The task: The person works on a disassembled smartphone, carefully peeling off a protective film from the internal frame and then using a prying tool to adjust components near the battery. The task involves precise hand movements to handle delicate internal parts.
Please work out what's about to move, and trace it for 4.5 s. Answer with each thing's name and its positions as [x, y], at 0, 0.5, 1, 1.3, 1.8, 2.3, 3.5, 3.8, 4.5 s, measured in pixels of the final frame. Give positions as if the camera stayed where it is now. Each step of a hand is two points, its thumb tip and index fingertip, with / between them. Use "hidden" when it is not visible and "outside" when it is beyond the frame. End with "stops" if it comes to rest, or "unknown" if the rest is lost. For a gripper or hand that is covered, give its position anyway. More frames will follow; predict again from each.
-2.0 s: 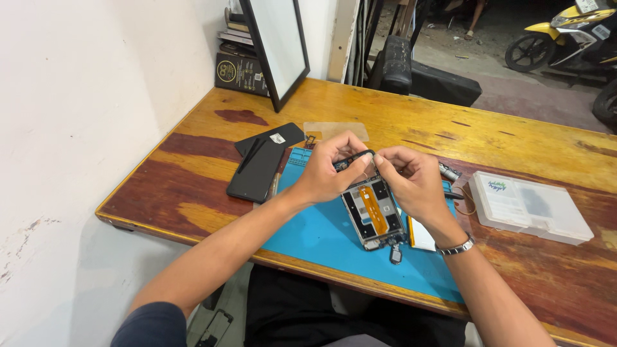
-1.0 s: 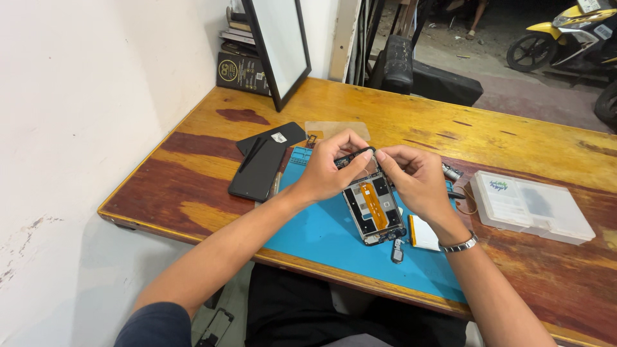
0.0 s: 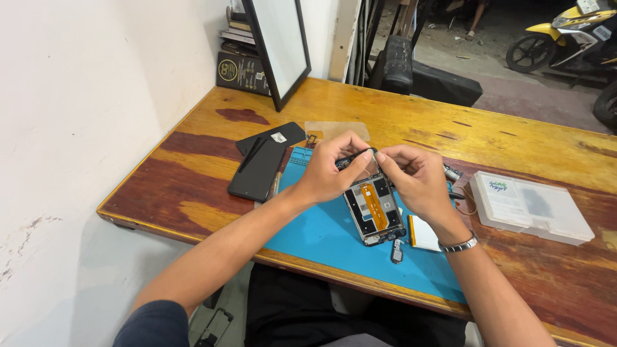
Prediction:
right hand: [381, 158]/[374, 158] [379, 160]/[372, 155] [374, 164]/[368, 151] [371, 171]/[366, 151] [371, 170]/[365, 150] [373, 165]/[367, 151] [379, 154]/[369, 156] [378, 154]/[370, 155] [377, 155]/[378, 143]

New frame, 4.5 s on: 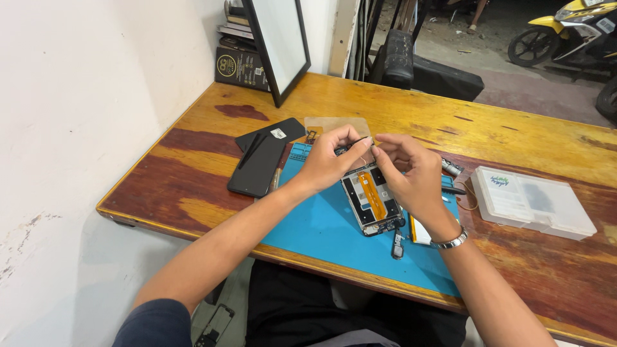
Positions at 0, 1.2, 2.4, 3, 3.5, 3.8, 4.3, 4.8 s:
disassembled smartphone with orange flex cable: [367, 188] [352, 177] [347, 174] [343, 171] [342, 170] [339, 169] stops
left hand: [369, 143]/[362, 153] [367, 141]/[367, 134] [361, 125]/[358, 130] [362, 119]/[355, 124] [360, 113]/[352, 128] [358, 109]/[341, 128] [355, 104]/[337, 125] [356, 106]/[341, 122]
right hand: [377, 152]/[378, 140] [377, 149]/[380, 138] [373, 145]/[375, 126] [373, 138]/[371, 123] [370, 140]/[371, 119] [366, 143]/[369, 116] [355, 151]/[364, 114] [362, 146]/[366, 113]

